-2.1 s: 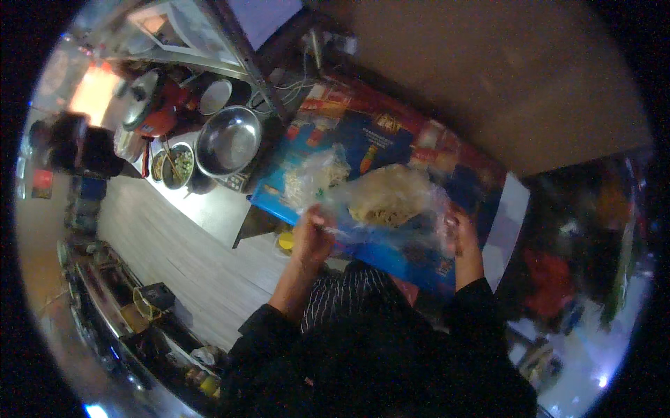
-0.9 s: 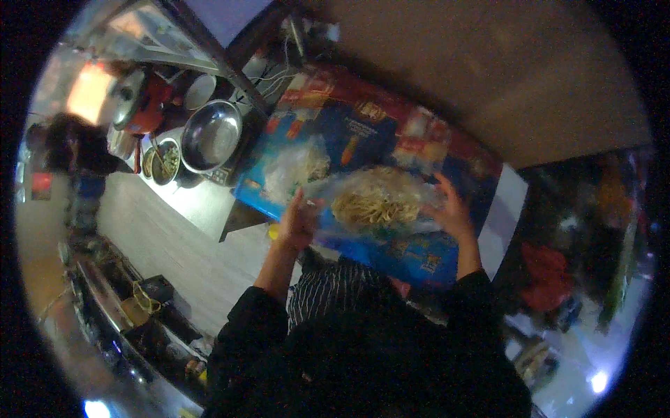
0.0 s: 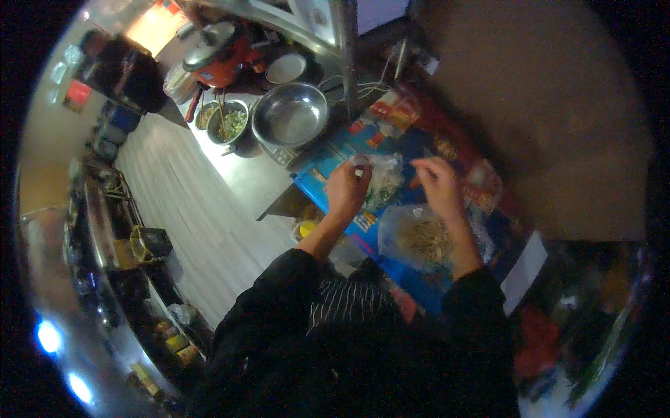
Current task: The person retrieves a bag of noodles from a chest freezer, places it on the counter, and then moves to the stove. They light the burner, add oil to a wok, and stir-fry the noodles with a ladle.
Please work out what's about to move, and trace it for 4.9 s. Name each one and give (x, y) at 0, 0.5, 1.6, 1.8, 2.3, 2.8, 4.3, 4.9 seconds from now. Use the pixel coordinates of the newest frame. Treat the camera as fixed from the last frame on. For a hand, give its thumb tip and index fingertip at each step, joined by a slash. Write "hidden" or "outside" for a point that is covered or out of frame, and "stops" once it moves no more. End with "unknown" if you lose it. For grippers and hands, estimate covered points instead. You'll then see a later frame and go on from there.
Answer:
clear bag of pale noodles and greens: (379, 182) (358, 180) (369, 184) (369, 184) (367, 186) (364, 179) (362, 174) (357, 173)
left hand: (369, 170)/(363, 167) (356, 173)/(345, 169) (348, 188)/(346, 183) (338, 192)/(345, 195) (326, 201)/(330, 206) (346, 194)/(355, 197) (310, 164)/(326, 168) (310, 208)/(308, 202)
right hand: (424, 171)/(420, 164) (367, 176)/(365, 170) (400, 167)/(397, 162) (398, 181)/(417, 163) (418, 171)/(425, 156) (385, 181)/(404, 145) (419, 158)/(413, 162) (361, 193)/(363, 189)

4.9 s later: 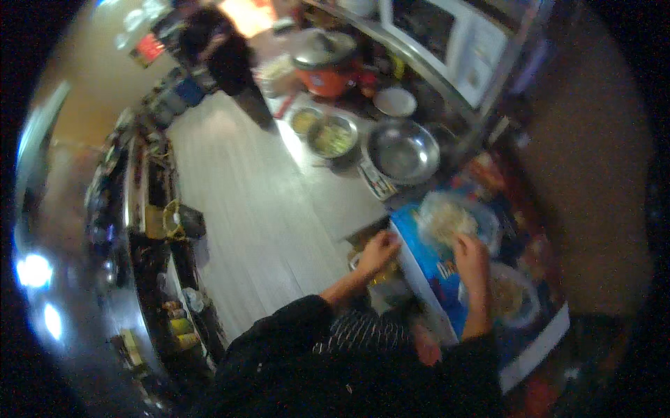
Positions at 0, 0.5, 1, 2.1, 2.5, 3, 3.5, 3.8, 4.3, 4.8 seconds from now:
long steel ladle: hidden hidden hidden (160, 390) (160, 390) (160, 390) (160, 394) (142, 393) (153, 391) (161, 389)
left hand: (398, 244)/(394, 238) (246, 252)/(263, 240) (231, 335)/(244, 323) (216, 412)/(216, 408) (209, 411)/(210, 408) (216, 394)/(217, 392) (226, 381)/(227, 377) (224, 376)/(225, 372) (217, 379)/(218, 377) outside
right hand: (456, 244)/(457, 240) (386, 306)/(381, 303) (356, 321)/(349, 319) (202, 374)/(203, 376) (170, 370)/(171, 370) (165, 378)/(163, 376) (174, 390)/(175, 387) (153, 386)/(153, 382) (159, 377)/(162, 375) (167, 371)/(167, 369)

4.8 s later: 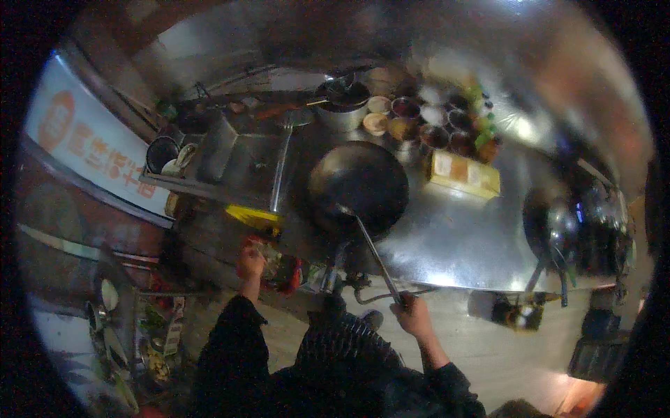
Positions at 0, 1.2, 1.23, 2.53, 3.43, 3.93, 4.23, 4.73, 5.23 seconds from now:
long steel ladle: (368, 240) (376, 116) (374, 114) (357, 118) (380, 224) (386, 200) (392, 231) (385, 248) (381, 254)
wire strainer with wooden handle: (317, 102) (298, 107) (293, 106) (254, 133) (321, 109) (317, 105) stops
left hand: (258, 247)/(257, 246) (274, 152)/(269, 147) (269, 155)/(265, 152) (243, 194)/(237, 197) (287, 130)/(282, 114) (324, 260)/(328, 261) (327, 266)/(341, 274) (337, 280)/(337, 276) (323, 288)/(326, 290)
right hand: (394, 306)/(397, 299) (392, 171)/(391, 173) (389, 163)/(388, 164) (373, 132)/(371, 137) (406, 296)/(406, 287) (401, 269)/(406, 252) (410, 302)/(413, 283) (394, 312)/(402, 289) (383, 306)/(389, 283)

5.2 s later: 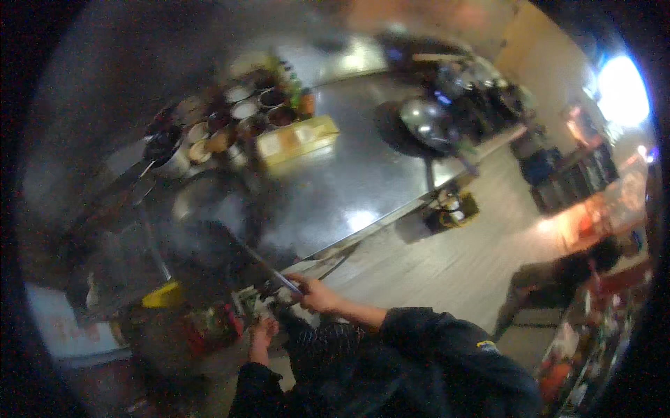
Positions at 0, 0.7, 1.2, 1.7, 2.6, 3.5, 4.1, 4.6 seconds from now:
long steel ladle: (254, 256) (265, 273) (248, 260) (250, 261) (251, 263) (245, 259) (242, 265) (244, 273)
black wok with handle: (217, 212) (217, 212) (217, 212) (217, 212) (213, 218) (227, 212) (209, 234) (215, 222)
left hand: (259, 314)/(263, 314) (260, 359)/(261, 362) (247, 336)/(249, 339) (258, 301)/(259, 305) (233, 286)/(242, 287) (259, 295)/(256, 298) (246, 312)/(244, 324) (237, 293)/(235, 298)
right hand: (293, 296)/(285, 275) (288, 301)/(278, 280) (276, 300)/(268, 277) (276, 301)/(269, 290) (296, 304)/(293, 292) (312, 307)/(308, 291) (311, 310)/(304, 294) (293, 310)/(289, 298)

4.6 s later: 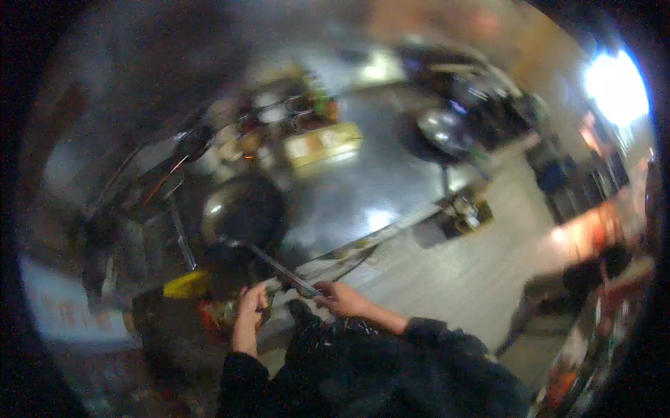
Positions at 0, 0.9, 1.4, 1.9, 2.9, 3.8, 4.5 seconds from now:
long steel ladle: (272, 263) (277, 252) (287, 261) (276, 249) (268, 247) (292, 189) (180, 106)
black wok with handle: (244, 217) (242, 211) (242, 213) (242, 213) (242, 213) (242, 177) (204, 119)
left hand: (261, 285)/(259, 290) (255, 284)/(253, 289) (274, 322)/(268, 319) (263, 337)/(249, 333) (284, 295)/(295, 294) (226, 250)/(222, 256) (198, 174)/(195, 181)
right hand: (317, 299)/(313, 289) (306, 292)/(304, 288) (314, 292)/(312, 285) (321, 284)/(320, 287) (320, 283)/(319, 284) (361, 189)/(341, 178) (186, 96)/(200, 91)

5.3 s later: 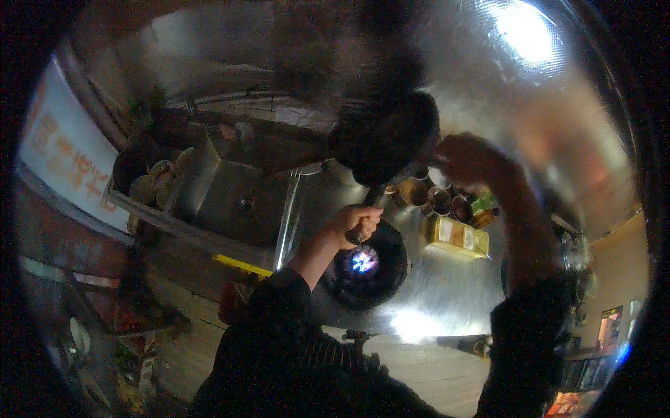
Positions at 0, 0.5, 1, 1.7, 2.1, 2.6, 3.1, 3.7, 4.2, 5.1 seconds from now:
long steel ladle: (421, 153) (396, 153) (400, 276) (401, 286) (426, 235) (381, 180) (376, 177) (381, 181) (396, 245) (408, 269)
black wok with handle: (395, 140) (393, 152) (373, 253) stops
wire strainer with wooden handle: (312, 162) (312, 162) (312, 162) (312, 162) (336, 163) (325, 141) (328, 142) (332, 142) (338, 158) (333, 159)
left hand: (377, 209)/(365, 214) (379, 233)/(367, 237) (339, 330)/(333, 325) (291, 186)/(279, 169) (298, 194)/(294, 186) (282, 185)/(275, 178) (284, 183)/(277, 176) (289, 185)/(280, 176) (295, 186)/(290, 180) (302, 306)/(301, 304)
right hand: (435, 170)/(436, 165) (416, 178)/(409, 165) (432, 334)/(427, 314) (417, 351)/(420, 334) (438, 295)/(441, 281) (392, 188)/(386, 185) (388, 192)/(385, 192) (405, 212)/(403, 216) (430, 300)/(421, 292) (437, 314)/(428, 307)

